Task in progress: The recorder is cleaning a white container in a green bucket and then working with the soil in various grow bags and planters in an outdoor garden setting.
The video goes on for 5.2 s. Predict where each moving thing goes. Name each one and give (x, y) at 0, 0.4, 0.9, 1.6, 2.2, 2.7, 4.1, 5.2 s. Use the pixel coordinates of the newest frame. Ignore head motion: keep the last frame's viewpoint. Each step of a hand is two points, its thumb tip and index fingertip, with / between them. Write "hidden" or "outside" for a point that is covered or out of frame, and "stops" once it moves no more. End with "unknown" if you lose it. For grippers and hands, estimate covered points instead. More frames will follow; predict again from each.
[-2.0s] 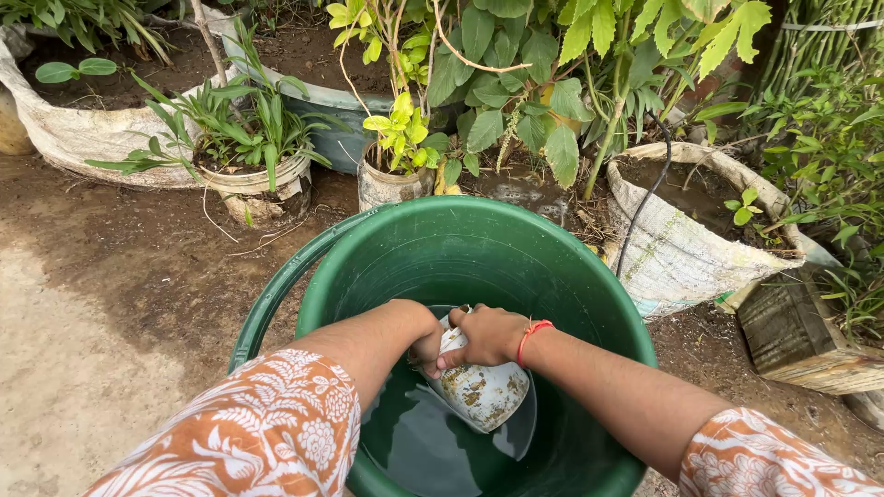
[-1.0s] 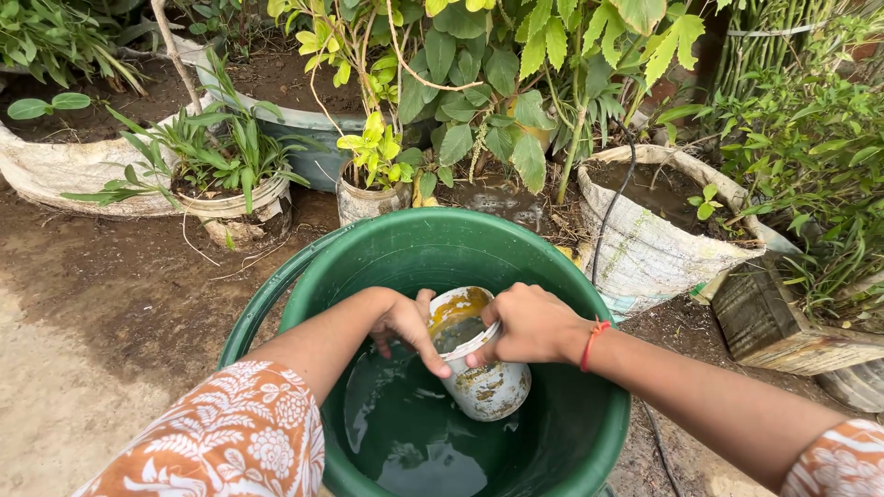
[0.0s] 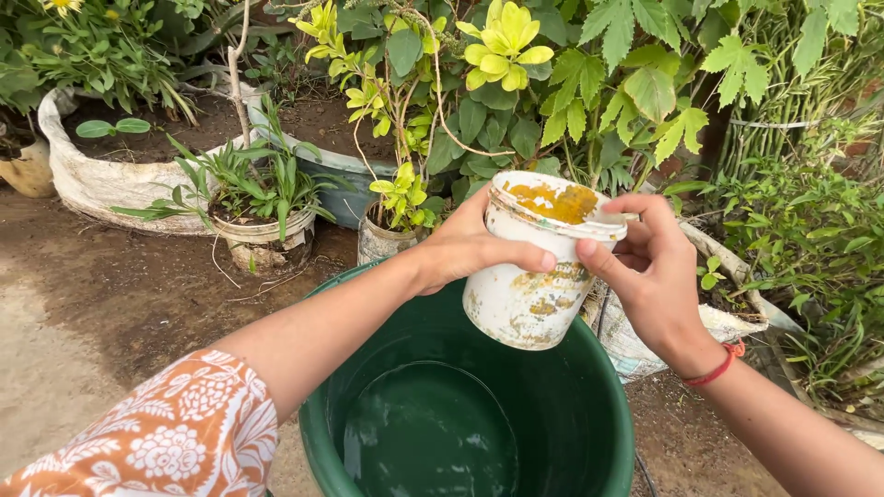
white plastic container with yellow paint stains: (536, 262) (508, 216) (513, 238) (487, 204) (466, 206) (463, 208) (587, 231) (560, 245)
left hand: (544, 264)/(537, 191) (515, 210)/(494, 152) (496, 249)/(498, 180) (417, 234)/(438, 212) (390, 238)/(402, 216) (391, 236)/(402, 214) (493, 282)/(493, 250) (475, 306)/(473, 285)
right hand: (584, 244)/(605, 211) (532, 234)/(563, 168) (496, 271)/(535, 207) (463, 219)/(517, 173) (452, 232)/(494, 169) (449, 239)/(490, 174) (568, 249)/(611, 202) (535, 276)/(597, 221)

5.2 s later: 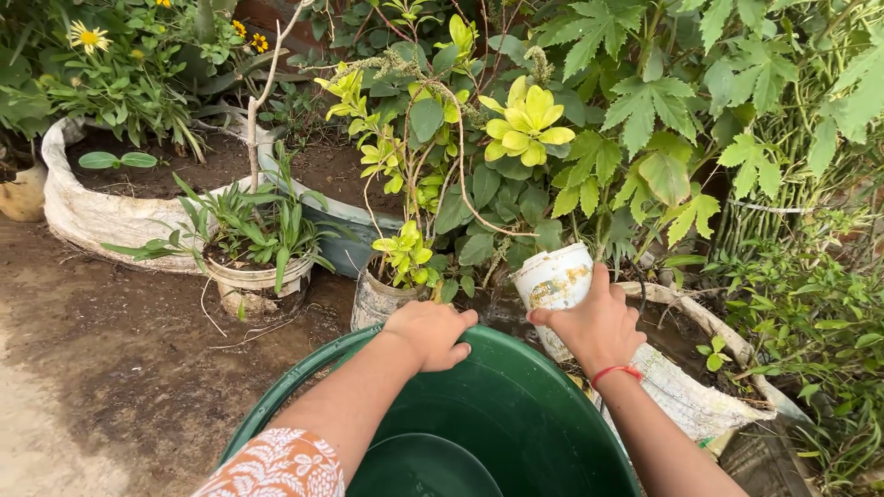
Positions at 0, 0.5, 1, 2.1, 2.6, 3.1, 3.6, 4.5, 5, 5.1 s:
white plastic container with yellow paint stains: (558, 291) (549, 294) (544, 293) (710, 305) (750, 321) (742, 282) (508, 275) (398, 268) (300, 240) (279, 233)
left hand: (464, 351)/(463, 328) (463, 347)/(460, 324) (463, 347)/(459, 324) (516, 340)/(491, 321) (522, 334)/(502, 328) (527, 340)/(512, 329) (439, 230)/(447, 233) (414, 271)/(379, 225) (298, 242)/(290, 199) (270, 241)/(266, 190)
right hand: (530, 323)/(598, 268) (516, 321)/(591, 276) (515, 328)/(586, 273) (683, 308)/(751, 298) (729, 328)/(785, 321) (721, 289)/(775, 263) (495, 291)/(529, 242) (381, 300)/(431, 230) (278, 268)/(338, 222) (262, 268)/(321, 230)

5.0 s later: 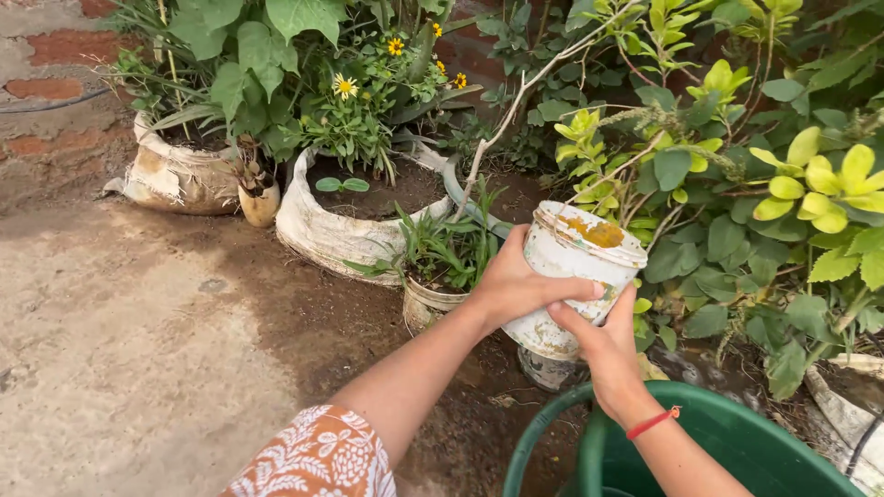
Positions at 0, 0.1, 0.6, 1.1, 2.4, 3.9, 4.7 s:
white plastic container with yellow paint stains: (570, 279) (542, 267) (491, 197) (475, 150) (475, 111) (474, 166) (469, 166)
left hand: (591, 287)/(546, 233) (561, 282)/(521, 221) (502, 196)/(478, 164) (488, 140)/(459, 128) (461, 112)/(465, 89) (468, 175)/(463, 182) (464, 181)/(461, 191)
right hand: (557, 307)/(600, 262) (527, 301)/(569, 265) (471, 215)/(515, 189) (461, 166)/(495, 144) (452, 145)/(503, 102) (454, 183)/(499, 146) (447, 183)/(493, 139)

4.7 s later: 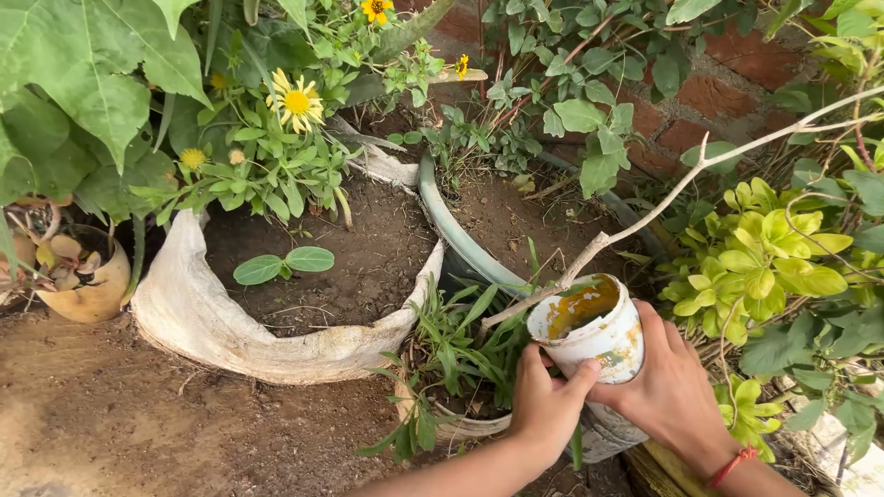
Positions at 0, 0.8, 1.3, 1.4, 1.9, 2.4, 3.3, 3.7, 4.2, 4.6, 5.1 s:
white plastic container with yellow paint stains: (591, 331) (593, 328) (650, 324) (650, 321) (652, 316) (626, 310) (629, 299) (620, 291) (635, 301) (704, 365) outside
left hand: (595, 366)/(555, 347) (594, 363)/(555, 344) (571, 378)/(573, 323) (555, 384)/(568, 326) (550, 394)/(556, 321) (544, 391)/(552, 318) (541, 390)/(553, 322) (538, 392)/(552, 320) (615, 351)/(578, 285) (753, 375)/(650, 297) outside
right hand: (578, 379)/(636, 294) (583, 378)/(638, 291) (629, 342)/(691, 289) (631, 336)/(692, 284) (633, 330)/(699, 285) (601, 328)/(666, 283) (608, 337)/(664, 261) (617, 341)/(627, 256) (633, 301)/(657, 296) (703, 386)/(754, 339) outside

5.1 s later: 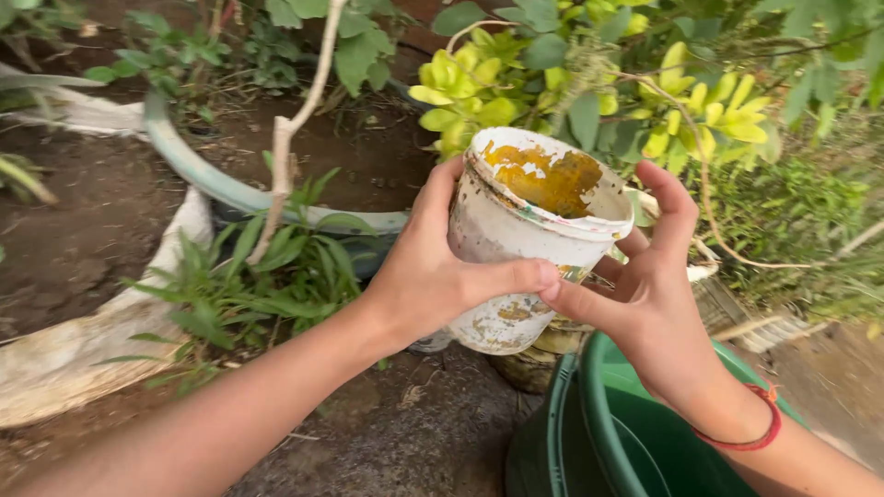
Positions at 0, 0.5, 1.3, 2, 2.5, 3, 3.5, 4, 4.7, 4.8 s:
white plastic container with yellow paint stains: (528, 242) (724, 274) (659, 401) (615, 450) (627, 441) (735, 400) (705, 311) (360, 277) outside outside
left hand: (547, 274)/(497, 157) (780, 302)/(705, 198) (634, 432)/(651, 393) (612, 426)/(623, 375) (612, 420)/(620, 360) (746, 447)/(719, 307) (731, 403)/(670, 195) (398, 364)/(290, 171) (35, 223)/outside outside
right hand: (552, 288)/(636, 169) (745, 328)/(777, 277) (677, 429)/(690, 400) (590, 420)/(598, 408) (635, 412)/(647, 407) (741, 357)/(763, 369) (698, 291)/(734, 309) (322, 272)/(405, 282) (50, 115)/(62, 45) (86, 116)/(99, 32)

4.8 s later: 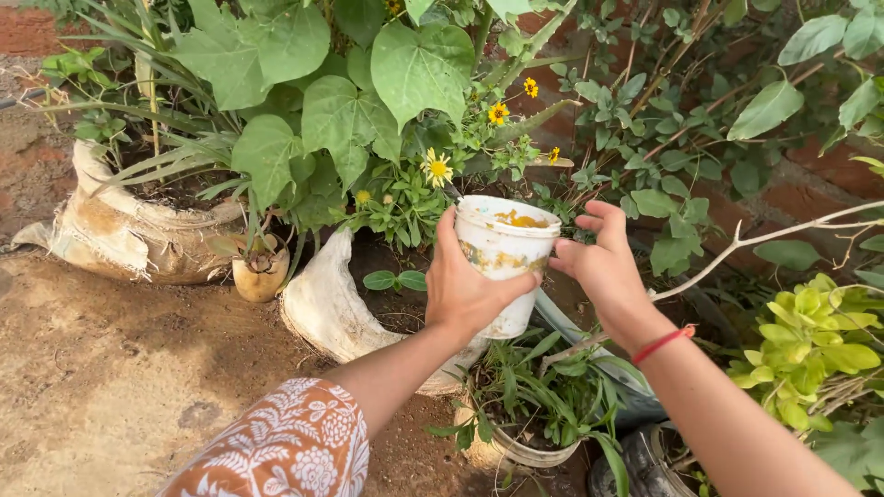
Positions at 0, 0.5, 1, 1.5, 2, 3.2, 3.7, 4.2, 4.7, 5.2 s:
white plastic container with yellow paint stains: (501, 264) (500, 235) (504, 267) (467, 269) (455, 268) (439, 257) (435, 256) (439, 257) (435, 258) (454, 255)
left hand: (532, 282)/(449, 207) (522, 246)/(438, 181) (395, 287)/(412, 273) (408, 307)/(403, 282) (387, 289)/(387, 251) unknown
right hand: (565, 245)/(587, 204) (475, 283)/(551, 206) (481, 298)/(543, 233) (447, 302)/(507, 234) (435, 301)/(491, 234) (421, 295)/(472, 222) (418, 296)/(465, 220) (421, 294)/(472, 220) (418, 297)/(465, 221) (434, 286)/(494, 220)

